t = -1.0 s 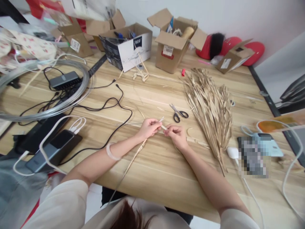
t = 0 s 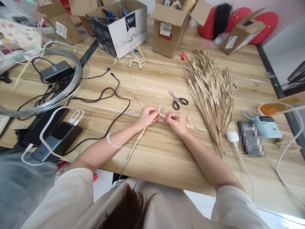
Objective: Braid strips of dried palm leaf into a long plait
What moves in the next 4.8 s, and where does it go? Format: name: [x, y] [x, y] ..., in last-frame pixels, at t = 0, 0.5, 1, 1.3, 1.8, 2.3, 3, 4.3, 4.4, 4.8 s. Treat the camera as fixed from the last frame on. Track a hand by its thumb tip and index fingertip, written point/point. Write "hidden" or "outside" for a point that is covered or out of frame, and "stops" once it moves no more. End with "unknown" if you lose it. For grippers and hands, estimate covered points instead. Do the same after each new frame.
braided palm leaf plait: [143, 132] [143, 133] [143, 132] [144, 133] [144, 132] [144, 131] [148, 128] [150, 129] [150, 129] [150, 132]
left hand: [162, 110]/[159, 117] [162, 107]/[159, 116] [160, 105]/[161, 113] [165, 110]/[161, 115] [162, 106]/[162, 113] [162, 106]/[163, 114] [161, 107]/[162, 114] [167, 114]/[161, 118] [167, 116]/[162, 117] [165, 116]/[162, 120]
right hand: [164, 118]/[166, 124] [164, 118]/[167, 124] [166, 118]/[170, 123] [166, 118]/[169, 124] [166, 118]/[169, 123] [166, 117]/[169, 123] [169, 115]/[174, 120] [170, 109]/[170, 112] stops

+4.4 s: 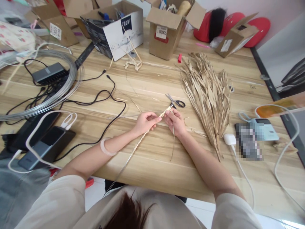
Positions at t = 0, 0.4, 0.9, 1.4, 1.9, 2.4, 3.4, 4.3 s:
braided palm leaf plait: [146, 133] [146, 136] [149, 133] [149, 132] stops
right hand: [167, 112]/[169, 116] [165, 112]/[168, 115] [163, 116]/[163, 116] [165, 113]/[166, 113] [163, 117]/[162, 116] stops

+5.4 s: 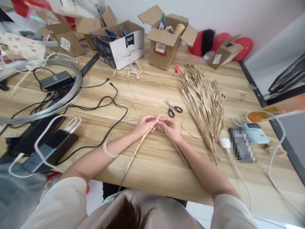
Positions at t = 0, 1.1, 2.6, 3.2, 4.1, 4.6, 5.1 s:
braided palm leaf plait: [143, 138] [142, 136] [136, 132] [134, 138] [135, 140] [136, 139] [137, 137]
left hand: [161, 120]/[158, 120] [158, 115]/[157, 119] [155, 114]/[151, 124] [154, 117]/[151, 122] [157, 121]/[152, 123] [157, 118]/[153, 120] [156, 118]/[153, 121]
right hand: [158, 122]/[158, 122] [166, 117]/[167, 116] [163, 122]/[164, 123] [167, 123]/[166, 121] outside [199, 178]/[223, 189] unknown

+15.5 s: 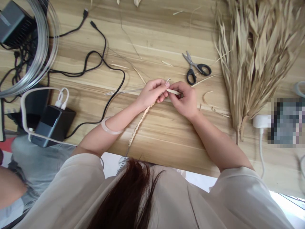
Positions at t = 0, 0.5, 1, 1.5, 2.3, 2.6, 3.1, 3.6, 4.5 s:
left hand: [173, 81]/[167, 91] [172, 78]/[169, 90] [172, 79]/[169, 90] [172, 79]/[168, 90] [172, 79]/[168, 90] [171, 77]/[168, 89] [167, 76]/[166, 87] [171, 80]/[166, 89] [171, 83]/[166, 88]
right hand: [170, 92]/[168, 93] [169, 92]/[168, 92] [170, 93]/[168, 92] [170, 92]/[167, 92] [169, 93]/[168, 92] [169, 93]/[167, 92] [171, 92]/[166, 88] [171, 90]/[165, 90] [186, 84]/[181, 81]

